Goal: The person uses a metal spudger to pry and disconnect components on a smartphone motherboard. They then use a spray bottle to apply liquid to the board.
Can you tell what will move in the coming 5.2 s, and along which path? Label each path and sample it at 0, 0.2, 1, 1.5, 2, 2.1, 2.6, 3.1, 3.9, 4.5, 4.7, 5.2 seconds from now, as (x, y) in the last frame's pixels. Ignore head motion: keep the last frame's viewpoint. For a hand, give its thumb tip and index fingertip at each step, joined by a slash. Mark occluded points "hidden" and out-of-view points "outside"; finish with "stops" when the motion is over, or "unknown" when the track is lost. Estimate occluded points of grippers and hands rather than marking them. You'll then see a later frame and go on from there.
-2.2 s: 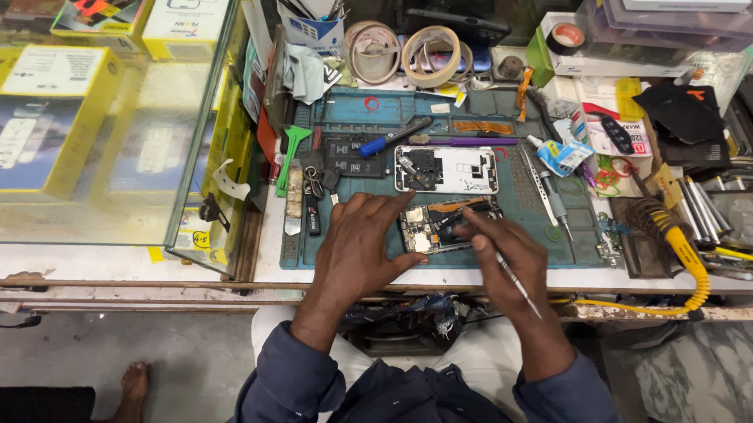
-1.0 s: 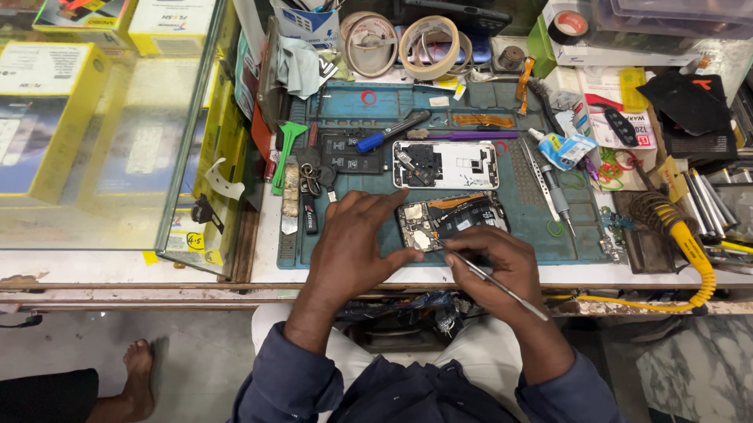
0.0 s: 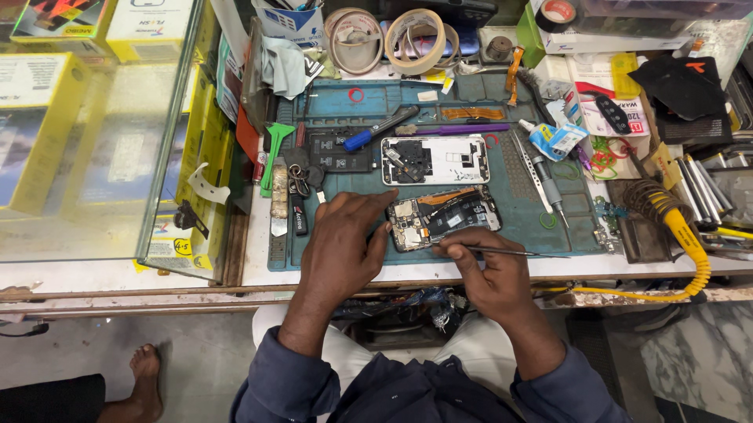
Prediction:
opened smartphone chassis with battery: (444, 219) (443, 218) (439, 222) (436, 222) (430, 220) (430, 218) (402, 234) (396, 218) (389, 216) (394, 221) stops
thin metal spudger: (500, 250) (524, 251) (525, 193) (522, 195) (522, 195) (522, 195) (522, 195) (522, 195) (522, 195) (522, 195) (522, 195) (543, 206)
smartphone motherboard: (407, 226) (406, 225) (403, 228) (400, 227) (397, 219) (396, 214) (377, 208) (379, 188) (375, 188) stops
left hand: (386, 228)/(392, 191) (400, 238)/(393, 191) (404, 259)/(394, 192) (403, 258)/(396, 181) (395, 254)/(388, 171) (390, 251)/(371, 162) (322, 214)/(383, 154) (318, 190)/(392, 149) (319, 199)/(387, 150) (320, 203)/(385, 149) (321, 201)/(389, 150) (316, 186)/(396, 152)
right hand: (449, 247)/(446, 243) (474, 245)/(464, 243) (524, 216)/(537, 180) (477, 239)/(480, 191) (437, 257)/(440, 179) (433, 254)/(445, 175) (395, 286)/(429, 209) (406, 216)/(414, 182) (397, 208)/(403, 205) (447, 205)/(451, 187) (500, 211)/(521, 206) (536, 209)/(533, 214)

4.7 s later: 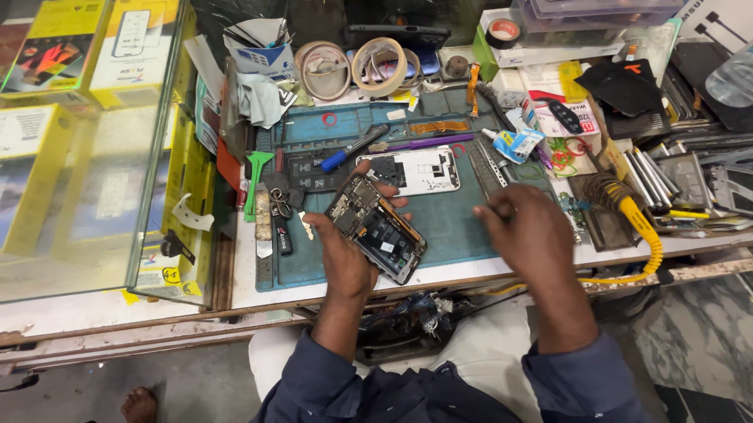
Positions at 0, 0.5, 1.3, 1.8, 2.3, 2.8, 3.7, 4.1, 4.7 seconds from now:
thin metal spudger: (484, 188) (514, 203) (499, 202) (480, 227) (467, 239) (463, 259) (416, 331) (421, 328) (421, 335)
smartphone motherboard: (353, 203) (352, 204) (353, 203) (354, 204) (357, 203) (350, 200) (342, 202) (335, 202) (333, 208)
left hand: (303, 216)/(365, 166) (298, 204)/(371, 166) (300, 204)/(375, 169) (301, 204)/(371, 166) (308, 204)/(371, 167) (300, 202)/(362, 162) (294, 209)/(352, 163) (291, 213)/(340, 167) (289, 216)/(340, 170)
right hand: (475, 211)/(493, 204) (509, 206)/(508, 211) (456, 219)/(466, 203) (439, 233)/(448, 222) (433, 235)/(437, 228) (424, 263)/(433, 254) (386, 293)/(375, 276) stops

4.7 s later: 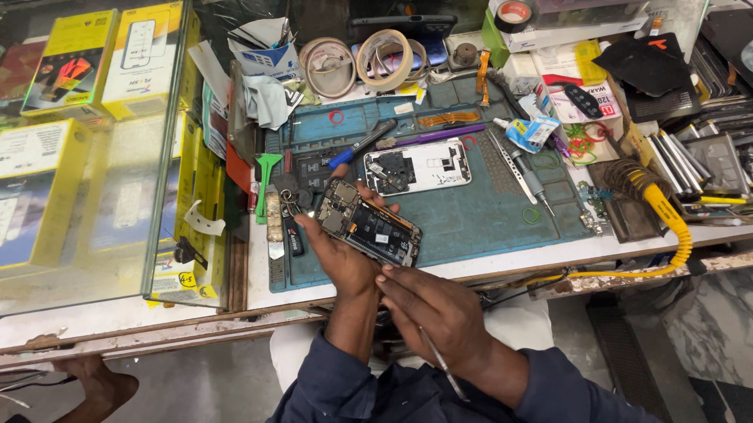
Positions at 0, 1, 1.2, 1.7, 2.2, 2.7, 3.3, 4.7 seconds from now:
opened smartphone chassis with battery: (368, 226) (368, 238) (372, 242) (373, 241) (372, 238) (371, 238) (371, 242) (431, 231)
thin metal spudger: (427, 338) (443, 350) (448, 355) (469, 320) (464, 302) (440, 322) (419, 352) (508, 290)
smartphone motherboard: (338, 208) (334, 227) (336, 232) (340, 232) (339, 230) (338, 230) (335, 231) (414, 193)
left hand: (293, 218)/(344, 169) (295, 227)/(354, 208) (298, 234)/(354, 215) (304, 235)/(360, 211) (301, 235)/(364, 203) (299, 236)/(361, 200) (299, 232)/(357, 211) (399, 254)/(402, 218)
right hand: (394, 296)/(384, 276) (407, 303)/(406, 288) (410, 303)/(409, 288) (415, 297)/(412, 283) (403, 288)/(399, 278) (389, 293)/(389, 280) (386, 308)/(386, 293) (459, 255)/(458, 239)

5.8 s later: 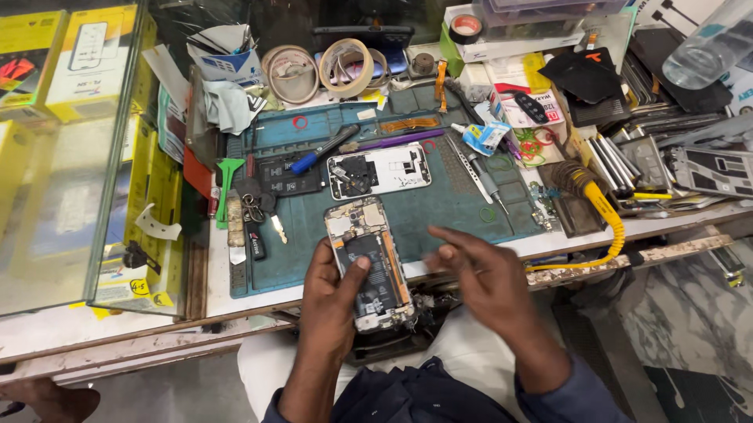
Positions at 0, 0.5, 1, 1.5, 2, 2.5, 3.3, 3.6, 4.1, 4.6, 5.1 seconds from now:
opened smartphone chassis with battery: (367, 263) (366, 273) (383, 302) (384, 305) (382, 305) (380, 304) (376, 303) (375, 301) (359, 298) (343, 236) (353, 243)
thin metal spudger: (476, 270) (467, 200) (454, 204) stops
smartphone motherboard: (356, 220) (363, 228) (387, 256) (390, 261) (388, 261) (386, 260) (381, 259) (379, 257) (359, 252) (341, 194) (358, 204)
grey precision screwdriver: (491, 187) (491, 187) (491, 187) (486, 180) (505, 185) (500, 201) stops
blue and white glue tube: (484, 137) (484, 137) (484, 137) (484, 137) (484, 137) (484, 133) (506, 101) (479, 125) stops
perforated metal tweezers: (471, 170) (471, 170) (471, 170) (460, 157) (484, 164) (471, 171) stops
left hand: (366, 258)/(359, 236) (378, 263)/(363, 236) (400, 298)/(384, 261) (400, 304)/(386, 266) (399, 302)/(385, 266) (396, 300)/(380, 261) (390, 302)/(377, 265) (390, 300)/(377, 264) (373, 294)/(355, 257) (358, 230)/(338, 199) (366, 245)/(348, 200)
right hand: (442, 252)/(434, 232) (461, 221)/(488, 243) (466, 205)/(486, 210) (477, 183)/(489, 171) (489, 189)/(504, 185) (493, 150)/(496, 129) (492, 134)/(522, 109) (475, 145)/(500, 116) (387, 166)/(385, 134) (461, 61)/(463, 52) (418, 50)/(422, 44)

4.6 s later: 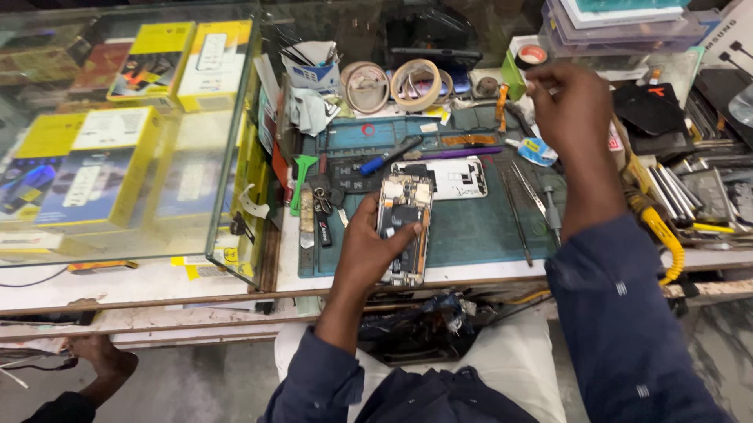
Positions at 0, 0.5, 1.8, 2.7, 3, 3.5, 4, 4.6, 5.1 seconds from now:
opened smartphone chassis with battery: (404, 230) (412, 238) (430, 252) stops
smartphone motherboard: (407, 192) (421, 203) (445, 221) stops
left hand: (420, 226)/(402, 197) (425, 241)/(411, 198) (436, 241)/(434, 216) (442, 243)/(434, 218) (444, 245)/(433, 221) (448, 249)/(437, 216) stops
right hand: (530, 82)/(532, 75) (484, 71)/(488, 66) (490, 215)/(492, 211) (484, 225)/(489, 220) (484, 225)/(489, 219) (473, 222)/(477, 215) (469, 221)/(472, 215) (473, 218)/(475, 212) (463, 221)/(468, 214)

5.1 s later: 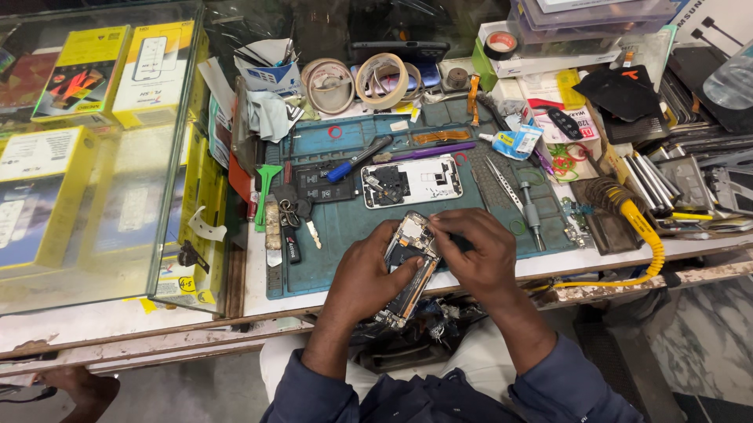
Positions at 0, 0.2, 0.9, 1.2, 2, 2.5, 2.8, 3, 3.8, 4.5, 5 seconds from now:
opened smartphone chassis with battery: (406, 269) (405, 269) (406, 270) (407, 271) (408, 267) (407, 269) (407, 266) (406, 267) (403, 268) (398, 272) (407, 246)
smartphone motherboard: (418, 234) (415, 234) (420, 236) (420, 236) (422, 230) (432, 222) (430, 222) (431, 223) (441, 223) (444, 233) (453, 227)
left hand: (420, 262)/(407, 228) (419, 261)/(407, 228) (420, 262)/(408, 234) (421, 259)/(411, 233) (418, 258)/(405, 227) (418, 256)/(406, 225) (416, 255)/(403, 227) (416, 254)/(404, 228) (416, 253)/(405, 226) (431, 296)/(396, 218) (419, 276)/(434, 204)
right hand: (435, 230)/(438, 222) (431, 230)/(435, 229) (435, 225)/(438, 218) (438, 225)/(441, 219) (441, 224)/(444, 219) (450, 217)/(455, 213) (449, 217)/(455, 212) (450, 217)/(455, 212) (459, 216)/(464, 210) (464, 228)/(470, 223) (470, 224)/(477, 221)

